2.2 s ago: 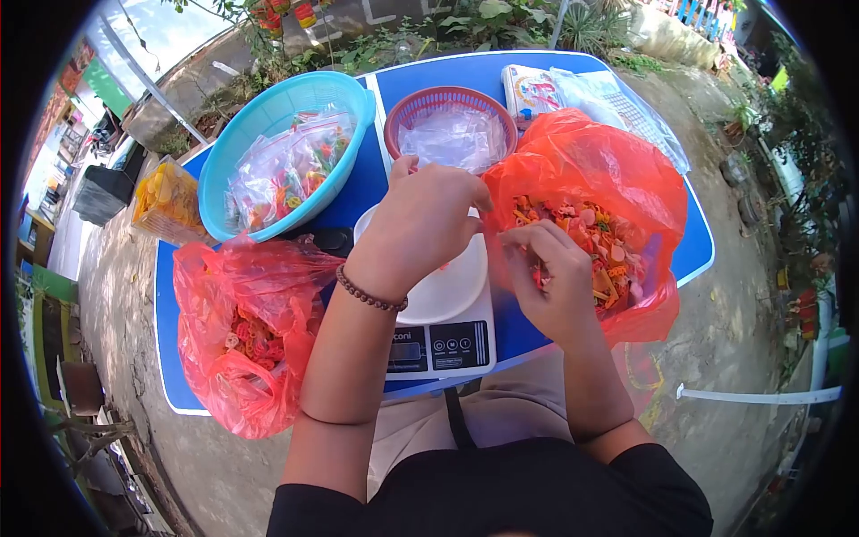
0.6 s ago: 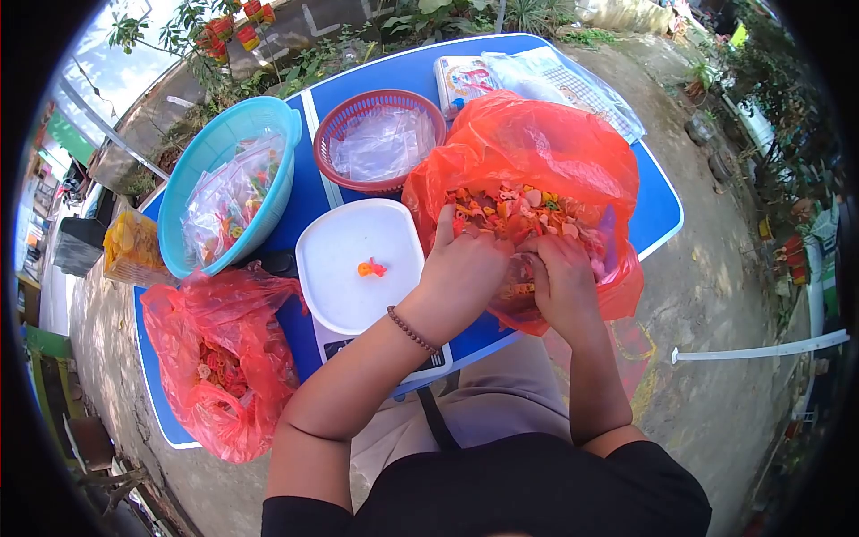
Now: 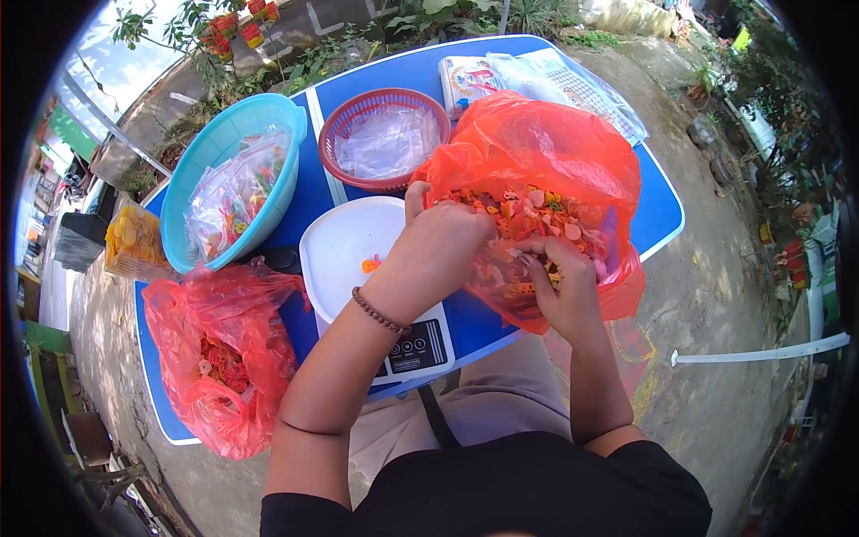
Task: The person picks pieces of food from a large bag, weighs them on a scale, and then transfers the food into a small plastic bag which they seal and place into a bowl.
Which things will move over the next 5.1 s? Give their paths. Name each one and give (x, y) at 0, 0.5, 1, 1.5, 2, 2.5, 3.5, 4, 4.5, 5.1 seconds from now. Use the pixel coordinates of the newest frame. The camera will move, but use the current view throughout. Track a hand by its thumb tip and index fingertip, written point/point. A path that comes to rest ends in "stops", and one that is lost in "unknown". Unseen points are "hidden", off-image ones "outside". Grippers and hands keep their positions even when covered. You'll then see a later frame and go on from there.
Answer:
beige wheel-shaped snack piece: hidden (440, 258) (370, 294) stops
green snack piece: hidden hidden hidden hidden hidden (458, 247) (419, 283) (401, 299) stops
round orange snack piece: hidden hidden hidden hidden hidden hidden hidden hidden (412, 252) (388, 267)
left hand: (474, 247)/(485, 243) (425, 255)/(428, 252) (391, 238)/(397, 228) (449, 258)/(446, 255) (449, 252)/(458, 240) (444, 255)/(450, 243) (435, 239)/(449, 240) (420, 231)/(428, 222) (401, 260)/(396, 249) (378, 191)/(378, 168)
right hand: (530, 258)/(523, 248) (461, 259)/(462, 247) (446, 240)/(443, 232) (503, 274)/(500, 260) (495, 251)/(490, 238) (478, 256)/(474, 234) (496, 267)/(488, 253) (480, 249)/(479, 241) (418, 260)/(420, 251) (412, 148)/(409, 138)

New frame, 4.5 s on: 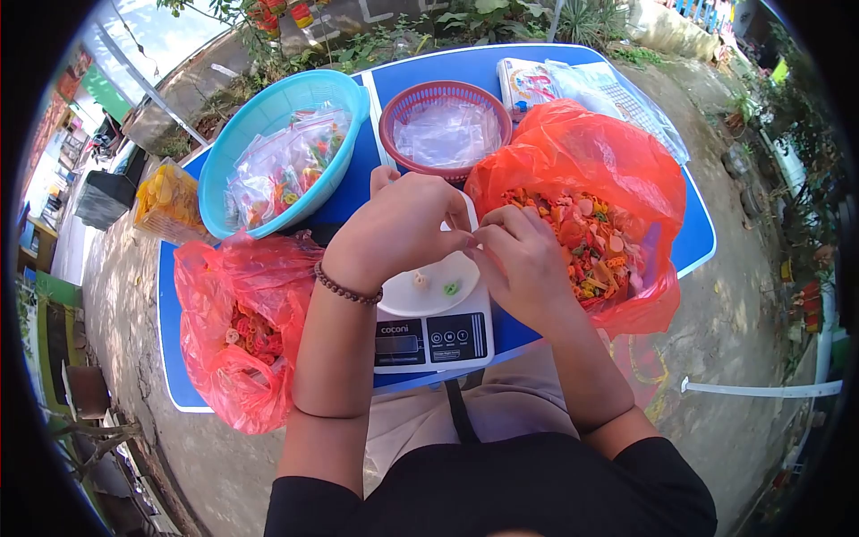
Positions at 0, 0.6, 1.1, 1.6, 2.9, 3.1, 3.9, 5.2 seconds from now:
small clear zip bag: hidden (449, 141) (447, 134) (437, 142) (399, 239) (402, 241) (378, 222) (388, 224)
orange snack piece: (420, 253) (420, 253) (420, 253) (420, 253) hidden hidden (416, 243) (376, 246)
round orange snack piece: (472, 243) (441, 253) stops
left hand: (460, 250)/(455, 238) (439, 179)/(441, 157) (436, 163)/(425, 119) (438, 160)/(446, 149) (422, 257)/(411, 205) (419, 248)/(408, 204) (395, 219)/(366, 181) (412, 231)/(385, 188)
right hand: (475, 252)/(479, 244) (474, 143)/(471, 132) (467, 138)/(470, 127) (471, 144)/(464, 129) (420, 275)/(409, 248) (410, 279)/(399, 244) (420, 243)/(417, 233) (439, 242)/(435, 228)

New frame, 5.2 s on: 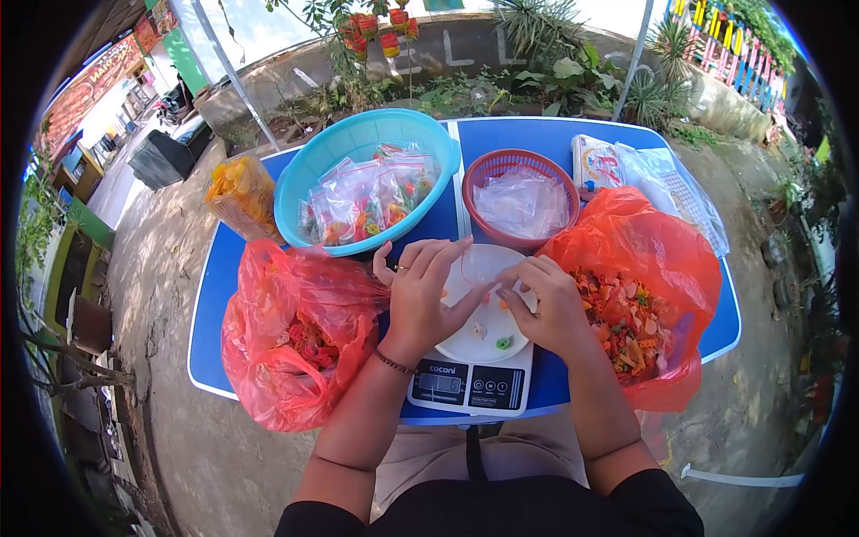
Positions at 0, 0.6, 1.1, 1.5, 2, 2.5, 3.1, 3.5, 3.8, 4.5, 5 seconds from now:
small clear zip bag: (463, 275) (474, 277) (453, 272) (475, 273) (449, 272) (453, 273) (477, 281) (472, 281) (473, 280) (472, 288) (474, 259)
pink-red snack piece: (485, 299) (485, 301) (486, 302) (509, 266) (435, 293) (438, 293) hidden hidden hidden hidden hidden
beige wheel-shaped snack piece: (479, 330) (479, 330) (479, 330) (479, 330) (479, 330) (486, 305) hidden hidden hidden hidden hidden
green snack piece: (505, 342) (505, 342) (505, 342) (505, 342) (505, 342) (505, 342) (505, 342) (509, 341) (507, 328) (455, 301) (461, 305)
round orange snack piece: (505, 305) (508, 269) (436, 295) hidden hidden hidden hidden hidden hidden hidden hidden
left hand: (482, 286)/(469, 243) (487, 292)/(477, 248) (480, 281)/(454, 234) (488, 290)/(474, 246) (476, 275)/(451, 231) (480, 280)/(460, 239) (498, 302)/(487, 257) (494, 298)/(480, 253) (495, 298)/(480, 254) (494, 303)/(476, 257) (484, 288)/(473, 250)
right hand: (503, 300)/(502, 287) (512, 278)/(517, 269) (498, 299)/(492, 287) (507, 279)/(512, 268) (491, 319)/(489, 305) (489, 312)/(491, 292) (506, 285)/(511, 275) (516, 338)/(522, 320) (512, 333)/(516, 319) (507, 289)/(502, 278) (494, 300)/(501, 287)

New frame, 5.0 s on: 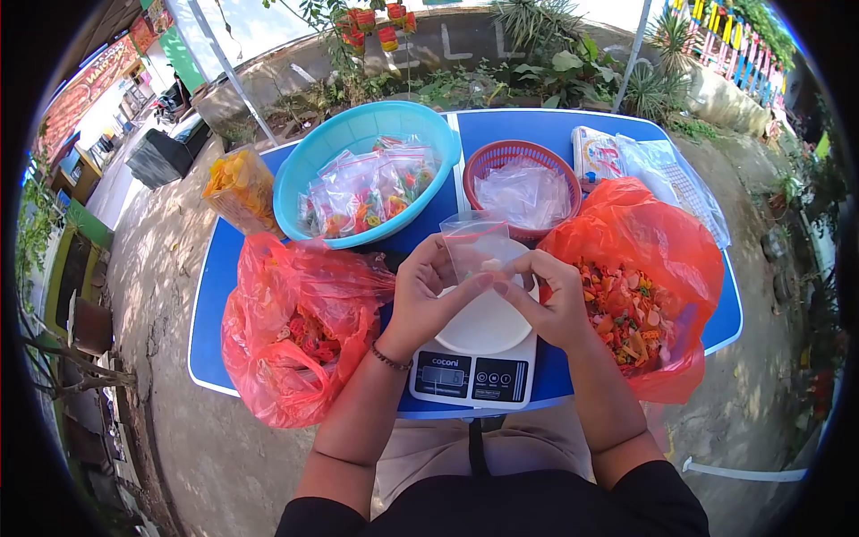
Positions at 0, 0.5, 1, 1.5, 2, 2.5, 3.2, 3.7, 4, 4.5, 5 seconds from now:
small clear zip bag: (476, 250) (486, 270) (489, 285) (494, 292) (495, 296) (497, 286) (495, 242) (488, 224) (413, 185) (382, 181) hidden
green snack piece: (465, 295) (471, 298) (477, 302) (482, 308) hidden hidden (480, 270) hidden hidden hidden hidden
left hand: (487, 278)/(475, 240) (484, 284)/(484, 260) (481, 276)/(486, 270) (487, 281)/(482, 277) (491, 284)/(489, 280) (483, 276)/(486, 272) (471, 259)/(463, 243) (450, 261)/(464, 236) (410, 244)/(400, 198) (401, 240)/(378, 195) (427, 247)/(423, 197)
right hand: (497, 291)/(504, 277) (507, 284)/(510, 280) (509, 279)/(511, 275) (514, 281)/(518, 276) (508, 285)/(512, 280) (512, 277)/(521, 277) (508, 272)/(531, 235) (493, 278)/(486, 250) (431, 246)/(419, 211) (431, 222)/(414, 202) (580, 284)/(584, 254)

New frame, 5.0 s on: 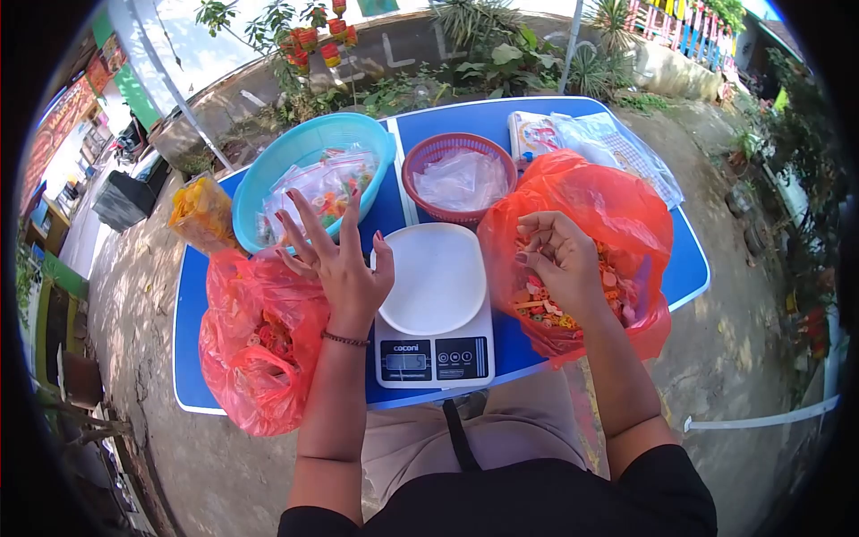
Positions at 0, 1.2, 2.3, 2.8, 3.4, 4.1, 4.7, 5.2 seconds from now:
large red plastic bag of colorful snacks: (584, 252) (584, 252) (576, 241) (573, 239) (578, 247) stops
left hand: (371, 240)/(360, 194) (525, 309)/(531, 285) (529, 252)/(540, 206) (516, 276)/(529, 228) (515, 299)/(528, 273) (525, 282)/(528, 279) (532, 281)/(536, 282) (542, 285)/(548, 282)
right hand: (522, 254)/(520, 225) (556, 280)/(559, 249) (597, 215)/(603, 185) (534, 265)/(526, 235) (579, 317)/(576, 298) (582, 288)/(575, 270) (588, 291)/(582, 275) (571, 296)/(568, 274)

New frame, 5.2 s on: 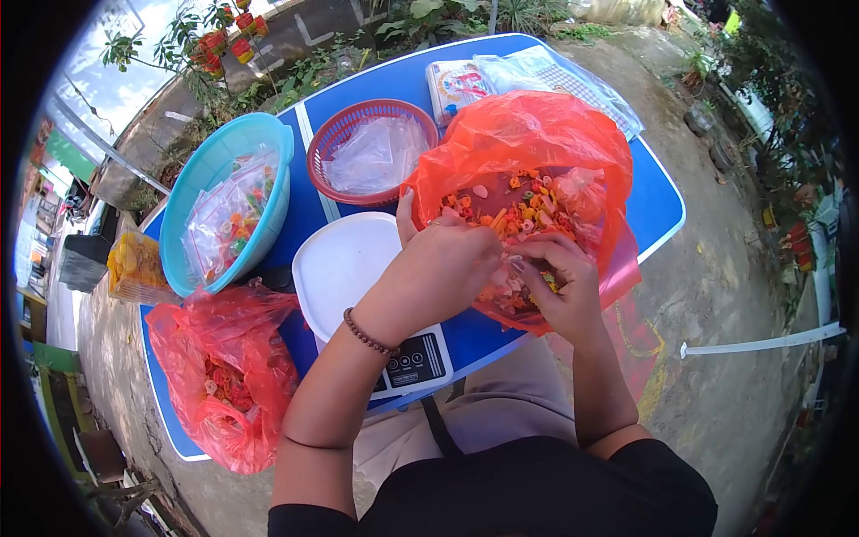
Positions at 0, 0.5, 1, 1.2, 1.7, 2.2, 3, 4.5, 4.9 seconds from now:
whitish snack piece: (507, 259) (480, 273) (341, 272) stops
small red snack piece: hidden hidden hidden hidden hidden hidden hidden (360, 264) (350, 287)
left hand: (483, 266)/(490, 260) (458, 273)/(456, 269) (331, 279)/(334, 264) (342, 282)/(343, 261) (468, 256)/(479, 241) (467, 265)/(480, 249) (463, 264)/(464, 244) (355, 277)/(365, 258) (329, 281)/(333, 263)
right hand: (523, 269)/(514, 245) (503, 283)/(490, 263) (402, 279)/(381, 271) (406, 276)/(391, 267) (508, 249)/(502, 231) (516, 260)/(499, 242) (500, 262)/(496, 249) (485, 263)/(470, 245) (420, 280)/(409, 259)

